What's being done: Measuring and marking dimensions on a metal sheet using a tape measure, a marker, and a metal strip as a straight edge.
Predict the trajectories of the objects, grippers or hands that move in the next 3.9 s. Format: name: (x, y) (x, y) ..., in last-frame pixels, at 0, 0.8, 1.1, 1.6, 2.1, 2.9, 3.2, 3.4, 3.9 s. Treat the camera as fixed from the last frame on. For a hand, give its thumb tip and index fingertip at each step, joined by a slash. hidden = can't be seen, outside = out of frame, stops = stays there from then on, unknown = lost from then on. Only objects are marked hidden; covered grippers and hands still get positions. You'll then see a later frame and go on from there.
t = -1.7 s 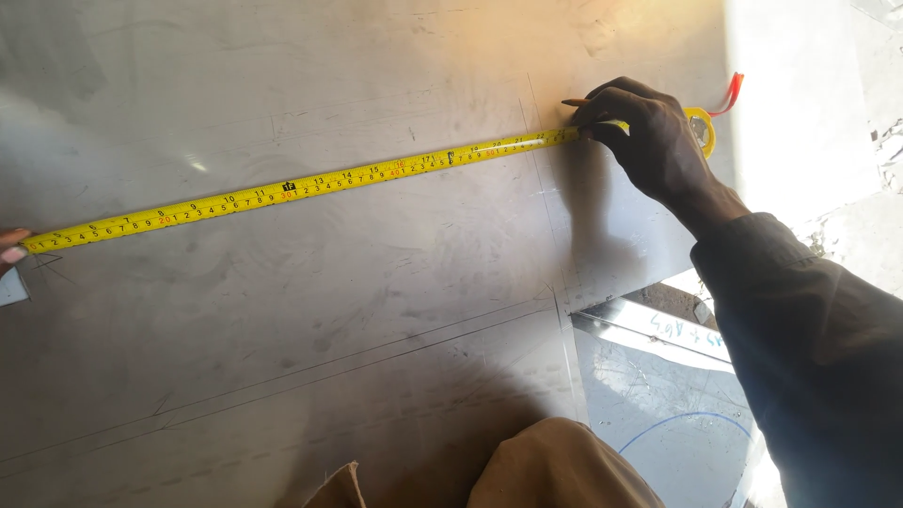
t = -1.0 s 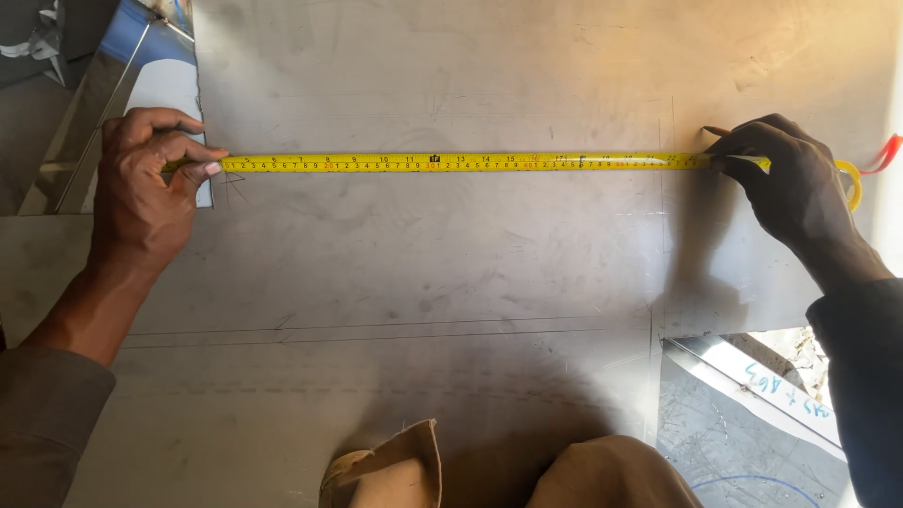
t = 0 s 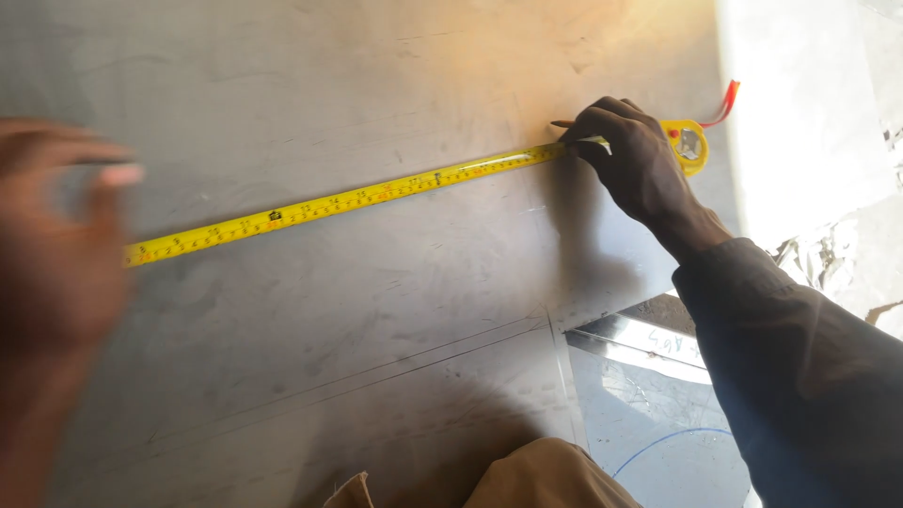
yellow tape measure with red strap: (381, 192) (390, 187) (391, 184) (392, 181) (389, 180) (394, 178) (402, 174) stops
short orange pencil: (566, 124) hidden hidden hidden hidden hidden hidden hidden (690, 90)
right hand: (566, 145)/(562, 139) (610, 118)/(608, 111) (587, 138)/(576, 137) (583, 145)/(570, 140) (567, 160)/(557, 166) (584, 141)/(571, 142) (662, 138)/(645, 133) (666, 126)/(682, 99) (658, 143)/(675, 98)

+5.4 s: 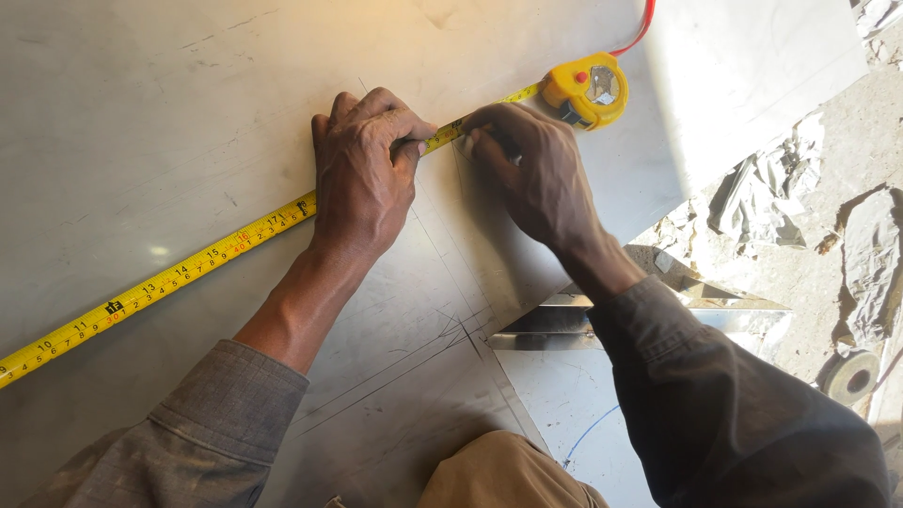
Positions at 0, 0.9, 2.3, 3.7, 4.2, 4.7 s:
yellow tape measure with red strap: (268, 226) (269, 230) (375, 166) (447, 125) (461, 138) (457, 119)
left hand: (419, 143)/(439, 139) (422, 146)/(434, 136) (319, 141)/(329, 162) outside outside outside
right hand: (479, 153)/(474, 160) (482, 132)/(466, 123) (623, 206)/(643, 180) (588, 415)/(584, 431) (597, 416)/(600, 417) (602, 412)/(621, 404)

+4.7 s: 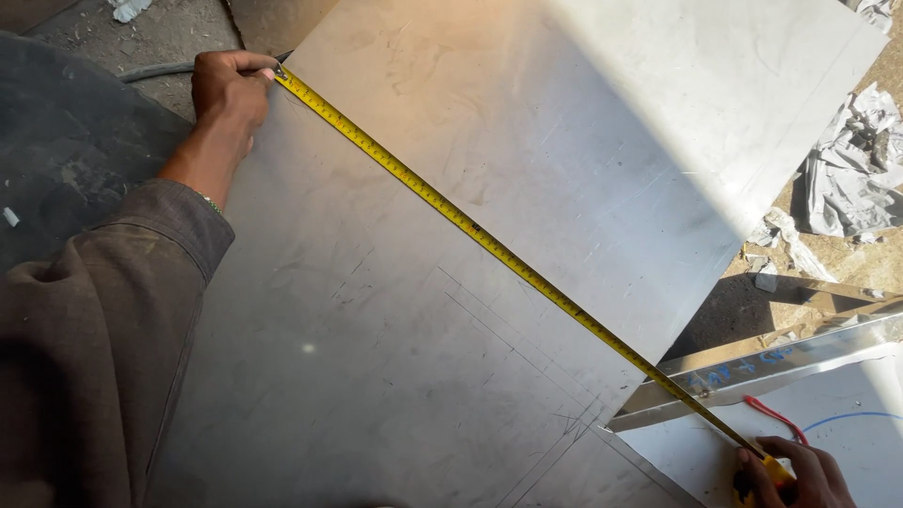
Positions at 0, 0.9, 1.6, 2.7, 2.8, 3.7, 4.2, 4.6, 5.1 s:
yellow tape measure with red strap: (501, 253) (277, 82) (411, 165) (295, 71) (285, 70) (368, 143) (308, 86) (366, 147) (356, 131)
short orange pencil: hidden (263, 111) hidden hidden hidden (237, 59) (263, 49) (388, 148) (372, 132)
left hand: (269, 82)/(277, 67) (276, 66)/(286, 62) (278, 66)/(288, 58) (278, 64)/(286, 56) (274, 64)/(283, 56) (265, 64)/(278, 58) (274, 66)/(282, 59) (268, 72)/(279, 61) (277, 73)/(269, 72)
right hand: (746, 454)/(766, 440) (250, 82)/(265, 110) (259, 70)/(250, 70) (244, 57)/(244, 67) (243, 64)/(240, 68) (243, 63)/(247, 73) (261, 62)/(265, 59) (376, 154)/(390, 153) (359, 139)/(364, 137)

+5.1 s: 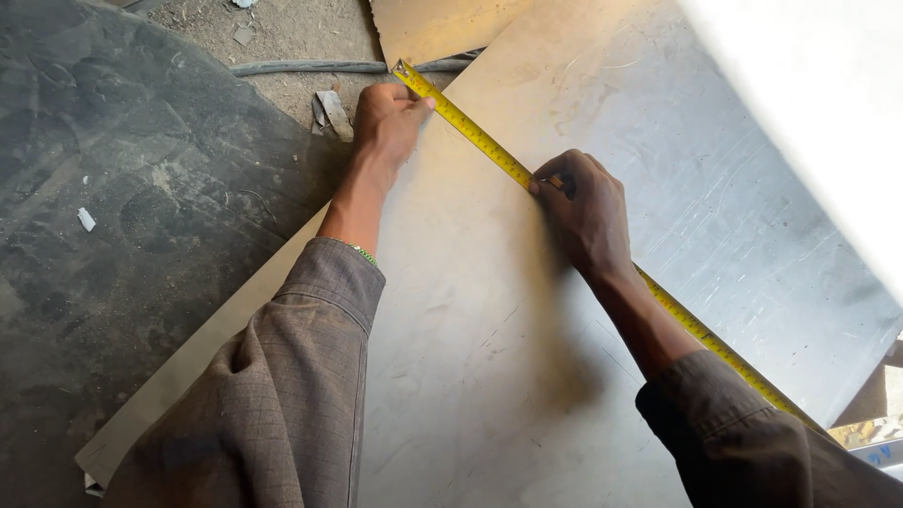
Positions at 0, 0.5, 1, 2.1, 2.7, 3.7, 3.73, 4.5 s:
yellow tape measure with red strap: (519, 174) (510, 180) (549, 202) (557, 209) (559, 213) (623, 270) stops
short orange pencil: (553, 182) (552, 189) (591, 218) (589, 224) (589, 226) (760, 360) stops
left hand: (430, 99)/(412, 93) (423, 113)/(423, 122) (429, 99)/(424, 114) (438, 107)/(433, 112) (438, 111)/(435, 115) (422, 101)/(408, 97) stops
right hand: (537, 188)/(541, 186) (528, 187)/(535, 183) (586, 233)/(581, 220) (579, 230)/(576, 225) (579, 230)/(575, 225) (745, 356)/(740, 354) (746, 358)/(743, 355) (744, 356)/(739, 347)

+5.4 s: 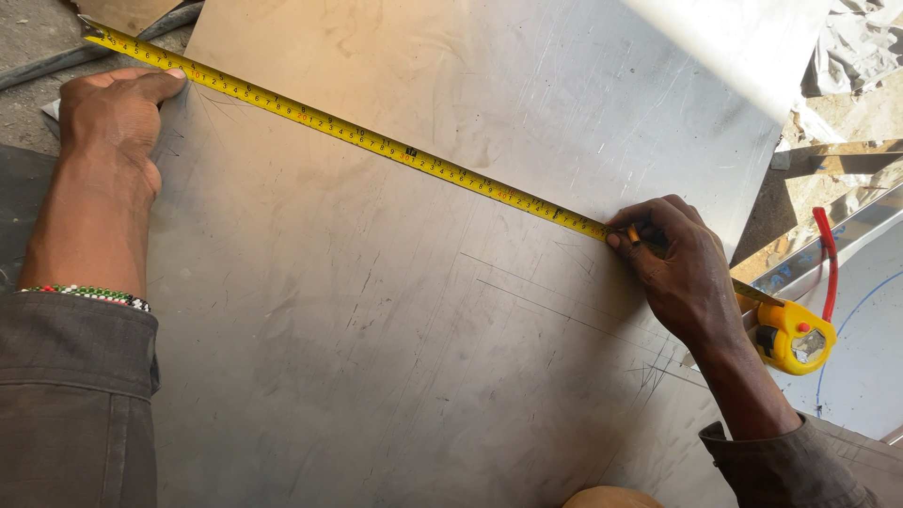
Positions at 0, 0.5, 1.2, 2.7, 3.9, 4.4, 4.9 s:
yellow tape measure with red strap: (483, 185) (482, 185) (479, 183) (543, 202) (539, 199) stops
short orange pencil: (632, 234) (632, 235) (634, 234) (657, 201) (566, 215) stops
left hand: (188, 79)/(167, 75) (186, 80)/(164, 76) (178, 68)/(168, 69) (526, 191)/(537, 194) stops
right hand: (614, 235)/(608, 230) (613, 234)/(609, 230) (614, 235)/(610, 230) (633, 206)/(628, 186) (550, 222)/(537, 224) (559, 211)/(547, 212) (553, 212)/(543, 208)

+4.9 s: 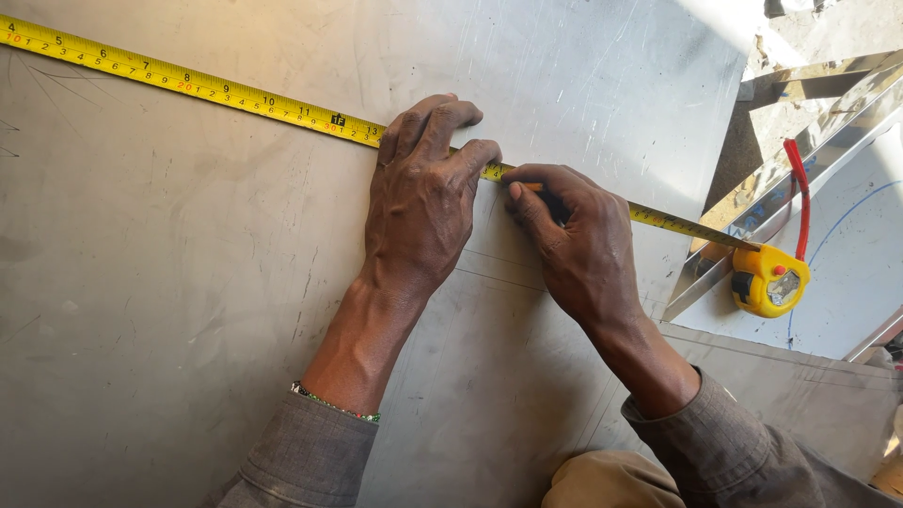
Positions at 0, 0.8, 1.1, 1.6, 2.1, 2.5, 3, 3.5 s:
yellow tape measure with red strap: (494, 171) (505, 177) (505, 179) (504, 181) (509, 183) (508, 183) stops
short orange pencil: (532, 186) (666, 235) (804, 194) (800, 213) (803, 221) (800, 224) stops
left hand: (474, 162)/(490, 161) (480, 160)/(490, 159) (482, 166)/(492, 168) (482, 169)/(492, 172) (492, 169)/(498, 173) (494, 170)/(491, 169) (486, 165)/(487, 167) (486, 164)/(485, 168)
right hand: (513, 186)/(502, 181) (642, 222)/(603, 211) (740, 244)/(766, 202) (740, 257)/(769, 212) (737, 263)/(764, 218) stops

